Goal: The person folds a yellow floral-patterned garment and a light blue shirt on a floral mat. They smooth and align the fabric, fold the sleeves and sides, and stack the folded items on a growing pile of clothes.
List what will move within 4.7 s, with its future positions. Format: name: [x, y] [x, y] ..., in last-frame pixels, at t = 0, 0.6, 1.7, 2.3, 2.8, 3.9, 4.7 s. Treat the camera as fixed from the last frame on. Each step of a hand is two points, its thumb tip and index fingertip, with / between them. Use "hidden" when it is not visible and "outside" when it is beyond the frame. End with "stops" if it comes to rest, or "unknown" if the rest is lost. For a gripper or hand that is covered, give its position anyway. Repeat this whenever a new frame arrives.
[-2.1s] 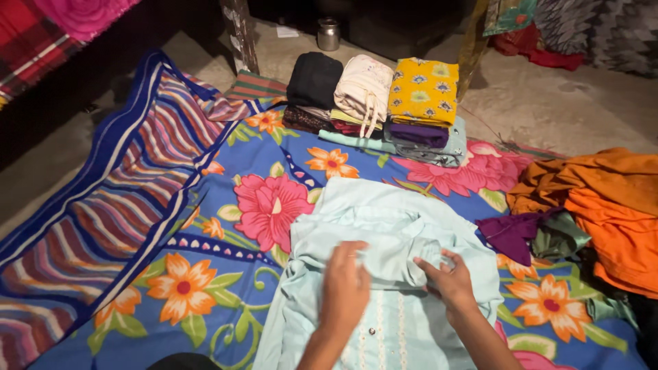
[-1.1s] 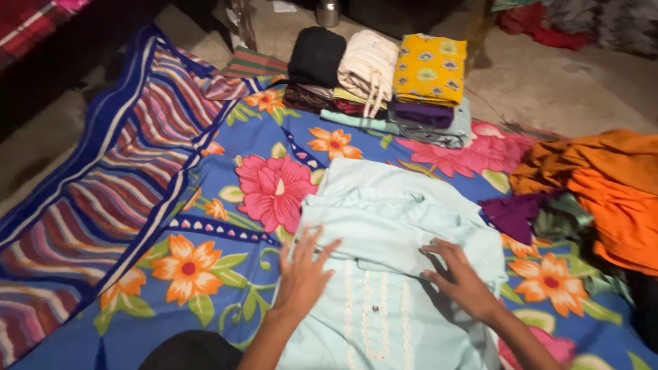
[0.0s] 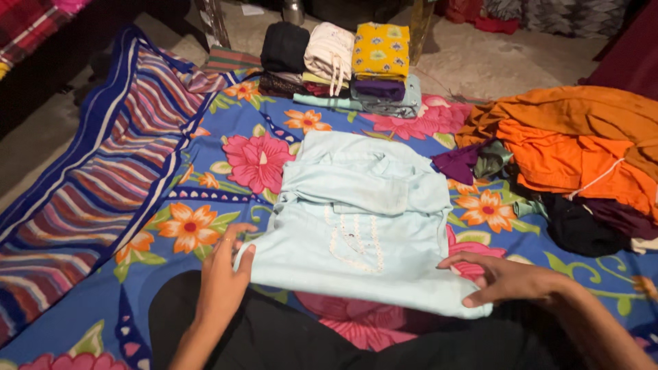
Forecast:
light blue shirt: [358, 226] [365, 201] [365, 187] [362, 177] [386, 175] [369, 198] [362, 192]
left hand: [255, 248]/[253, 229] [278, 256]/[276, 241] [318, 210]/[316, 184] [301, 206]/[309, 195] [285, 133]/[309, 137] [285, 204]/[299, 197] [291, 154]/[277, 150]
right hand: [466, 307]/[444, 269] [467, 227]/[461, 227] [406, 199]/[416, 184] [427, 230]/[417, 207] [477, 157]/[473, 158] [459, 228]/[438, 212] [426, 171]/[433, 159]

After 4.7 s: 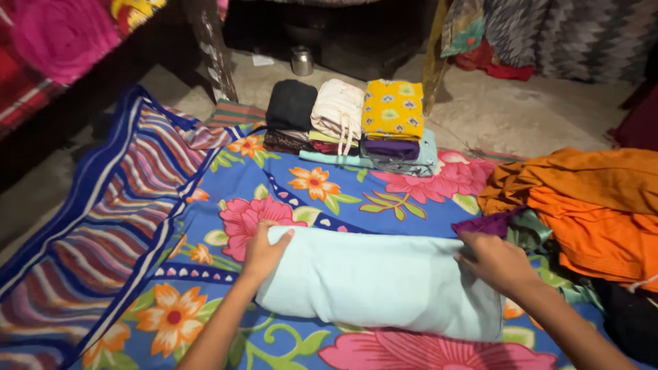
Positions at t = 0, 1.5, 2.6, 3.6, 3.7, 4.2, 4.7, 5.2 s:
light blue shirt: [378, 283] [368, 280] [380, 272] [377, 329] [379, 327] [385, 332] [403, 331] [427, 335]
left hand: [293, 233]/[277, 225] [319, 274]/[318, 247] [289, 282]/[303, 266] [283, 288]/[282, 293] [289, 293]/[280, 297] [295, 301]/[278, 285] [314, 299]/[302, 274] [381, 322]/[395, 298]
right hand: [457, 259]/[465, 244] [423, 280]/[418, 256] [476, 304]/[468, 281] [483, 295]/[487, 275] [460, 304]/[465, 281] [345, 297]/[349, 278] [389, 298]/[364, 292] [425, 313]/[427, 297]

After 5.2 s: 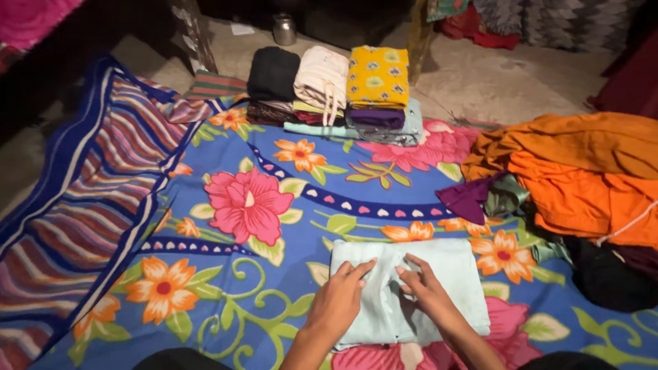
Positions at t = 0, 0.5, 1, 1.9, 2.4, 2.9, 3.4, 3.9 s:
light blue shirt: [406, 292] [409, 285] [409, 285] [420, 286] [449, 283] [449, 283] [452, 283] [445, 252]
left hand: [363, 281]/[376, 258] [378, 285]/[366, 248] [378, 279]/[360, 242] [364, 270]/[359, 277] [445, 290]/[442, 263] [467, 302]/[453, 254] [447, 280]/[408, 251] [431, 257]/[414, 234]
right hand: [405, 272]/[407, 260] [378, 287]/[378, 261] [390, 283]/[389, 256] [391, 281]/[396, 256] [473, 260]/[462, 270] [461, 279]/[485, 265] [468, 270]/[469, 266] [473, 255]/[469, 232]

